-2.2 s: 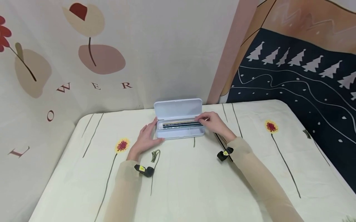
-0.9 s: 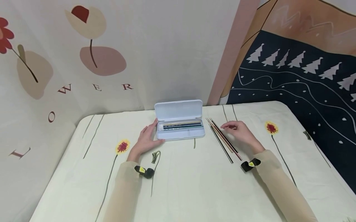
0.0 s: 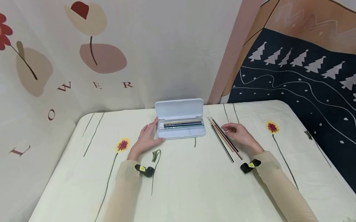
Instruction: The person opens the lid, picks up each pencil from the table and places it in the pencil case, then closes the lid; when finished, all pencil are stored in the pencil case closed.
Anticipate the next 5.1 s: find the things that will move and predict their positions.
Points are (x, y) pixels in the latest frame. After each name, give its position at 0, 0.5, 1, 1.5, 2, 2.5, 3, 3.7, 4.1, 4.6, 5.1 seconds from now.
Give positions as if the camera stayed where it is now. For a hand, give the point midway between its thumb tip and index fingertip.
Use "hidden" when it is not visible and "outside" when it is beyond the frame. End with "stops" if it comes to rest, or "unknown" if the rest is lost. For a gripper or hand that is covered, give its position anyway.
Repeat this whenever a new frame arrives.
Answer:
black pencil: (225, 135) (225, 134) (226, 133) (224, 131) (222, 131) (214, 128) (202, 125) (195, 123) (188, 123) (182, 124) (181, 125)
right hand: (219, 130) (218, 132) (219, 131) (221, 130) (217, 130) (210, 127) (200, 125) (190, 123) (183, 124) (175, 125) (176, 125)

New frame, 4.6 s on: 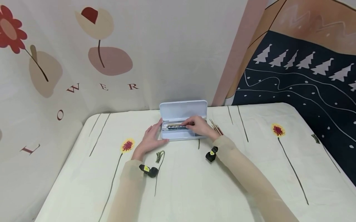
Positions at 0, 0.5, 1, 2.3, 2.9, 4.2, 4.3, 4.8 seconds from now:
right hand: (179, 126) (180, 127) (182, 127) (195, 128) (207, 126) (221, 137) stops

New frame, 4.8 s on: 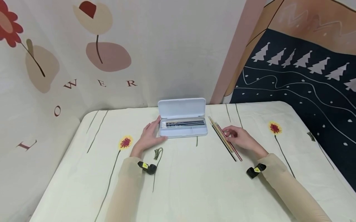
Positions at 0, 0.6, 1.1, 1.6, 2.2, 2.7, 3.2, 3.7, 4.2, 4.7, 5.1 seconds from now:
red pencil: (228, 142) (228, 140) (225, 132) (222, 130) (212, 128) (204, 126) (198, 124) (192, 123) (186, 119) (182, 119) (182, 123)
right hand: (220, 135) (220, 136) (222, 133) (216, 131) (208, 129) (201, 127) (195, 126) (189, 124) (183, 121) (177, 120) (174, 124)

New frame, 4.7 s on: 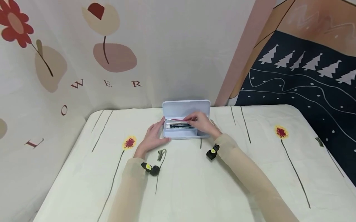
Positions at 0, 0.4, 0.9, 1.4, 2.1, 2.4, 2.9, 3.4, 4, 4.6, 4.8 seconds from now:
right hand: (182, 122) (179, 125) (181, 126) (186, 126) (200, 127) (207, 128) (214, 131) (218, 134) stops

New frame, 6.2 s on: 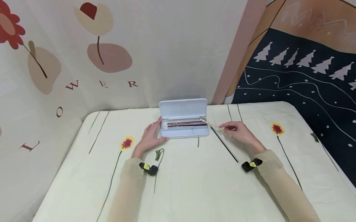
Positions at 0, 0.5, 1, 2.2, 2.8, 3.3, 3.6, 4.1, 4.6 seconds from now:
pale yellow pencil: (219, 128) (207, 126) (198, 123) (187, 121) stops
right hand: (219, 129) (207, 126) (199, 124) (182, 122) (182, 122) (187, 120) (190, 121) (199, 125) (210, 125)

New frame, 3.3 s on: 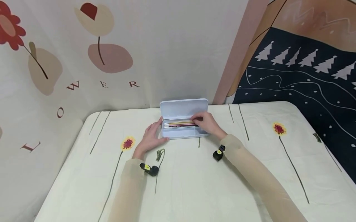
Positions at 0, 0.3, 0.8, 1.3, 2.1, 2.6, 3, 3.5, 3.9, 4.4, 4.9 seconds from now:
black pencil: (225, 143) (225, 143) (225, 143) (225, 143) (225, 143) (226, 144) (227, 142) (229, 137) (231, 135) (227, 132) (220, 130)
right hand: (188, 120) (191, 121) (200, 126) (211, 126) (218, 134) (217, 139) (217, 138) (222, 135) (224, 132) (221, 130) (216, 129)

